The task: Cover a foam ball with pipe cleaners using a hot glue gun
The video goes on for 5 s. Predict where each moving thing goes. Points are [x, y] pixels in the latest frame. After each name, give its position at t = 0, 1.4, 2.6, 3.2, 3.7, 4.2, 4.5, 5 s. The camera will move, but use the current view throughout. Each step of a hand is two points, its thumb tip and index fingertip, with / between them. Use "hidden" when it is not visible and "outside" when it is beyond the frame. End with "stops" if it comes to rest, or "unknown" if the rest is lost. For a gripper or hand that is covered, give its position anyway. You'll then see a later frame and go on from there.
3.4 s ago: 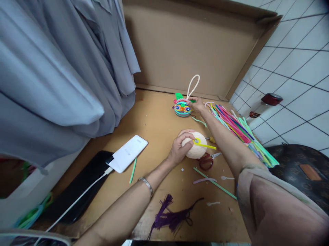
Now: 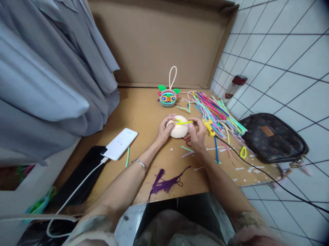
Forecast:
yellow pipe cleaner: [184, 123] [184, 120] [184, 120] [186, 120] [183, 122] [174, 118] stops
yellow hot glue gun: [209, 126] [209, 126] [209, 126] [209, 126] [209, 126] [200, 123] [203, 123] [202, 111]
left hand: [175, 123]/[175, 122] [177, 125]/[177, 124] [178, 123]/[177, 122] [182, 129]/[179, 124] [187, 134]/[177, 122] [181, 129]/[170, 119] [177, 130]/[167, 118] [176, 131]/[170, 117]
right hand: [189, 124]/[188, 122] [183, 123]/[183, 126] [183, 124]/[184, 127] [184, 122]/[186, 126] [181, 124]/[182, 127] [197, 121]/[202, 119] [200, 127]/[208, 126] [201, 118]/[205, 113]

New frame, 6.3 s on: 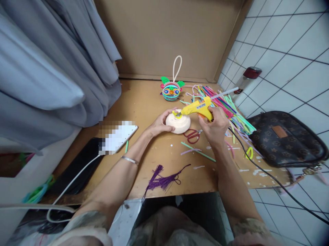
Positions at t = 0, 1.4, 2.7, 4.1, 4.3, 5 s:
yellow pipe cleaner: [177, 114] [177, 114] [186, 115] stops
yellow hot glue gun: [199, 107] [209, 119] [212, 123] stops
left hand: [175, 131]/[177, 114] [176, 131]/[177, 113] [184, 131]/[182, 116] [180, 121]/[181, 117] stops
right hand: [200, 115]/[203, 110] [207, 121]/[212, 121] [186, 112]/[189, 117] [183, 116]/[188, 121] stops

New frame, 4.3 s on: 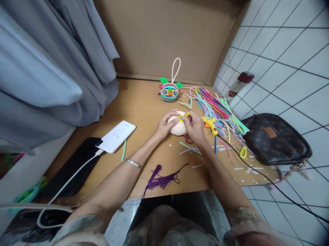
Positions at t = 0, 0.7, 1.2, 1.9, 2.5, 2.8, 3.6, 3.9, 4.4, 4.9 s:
right hand: [182, 117]/[187, 121] [181, 117]/[186, 122] [185, 115]/[185, 121] [184, 116]/[187, 120] [183, 115]/[186, 120] [184, 117]/[186, 121] [181, 122]/[185, 118] stops

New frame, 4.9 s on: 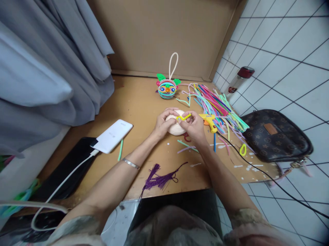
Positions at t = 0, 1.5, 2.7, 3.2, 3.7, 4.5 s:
yellow pipe cleaner: [183, 118] [182, 118] [181, 117] [180, 119] [178, 113] [178, 113]
left hand: [176, 121]/[177, 118] [175, 118]/[176, 117] [174, 117]/[176, 116] [176, 117]/[177, 115] [172, 114]/[173, 113] [171, 114]/[172, 113]
right hand: [178, 122]/[184, 117] [177, 121]/[179, 118] [188, 120]/[179, 112] [184, 117]/[174, 110] [190, 116]/[184, 107] [185, 117]/[176, 116]

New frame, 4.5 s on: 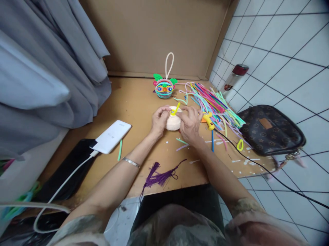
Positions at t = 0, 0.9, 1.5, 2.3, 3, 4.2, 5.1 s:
right hand: [182, 115]/[174, 114] [183, 116]/[177, 113] [185, 115]/[176, 110] [192, 111]/[184, 104] [185, 112]/[177, 104] [178, 116]/[181, 106] [176, 116]/[178, 115]

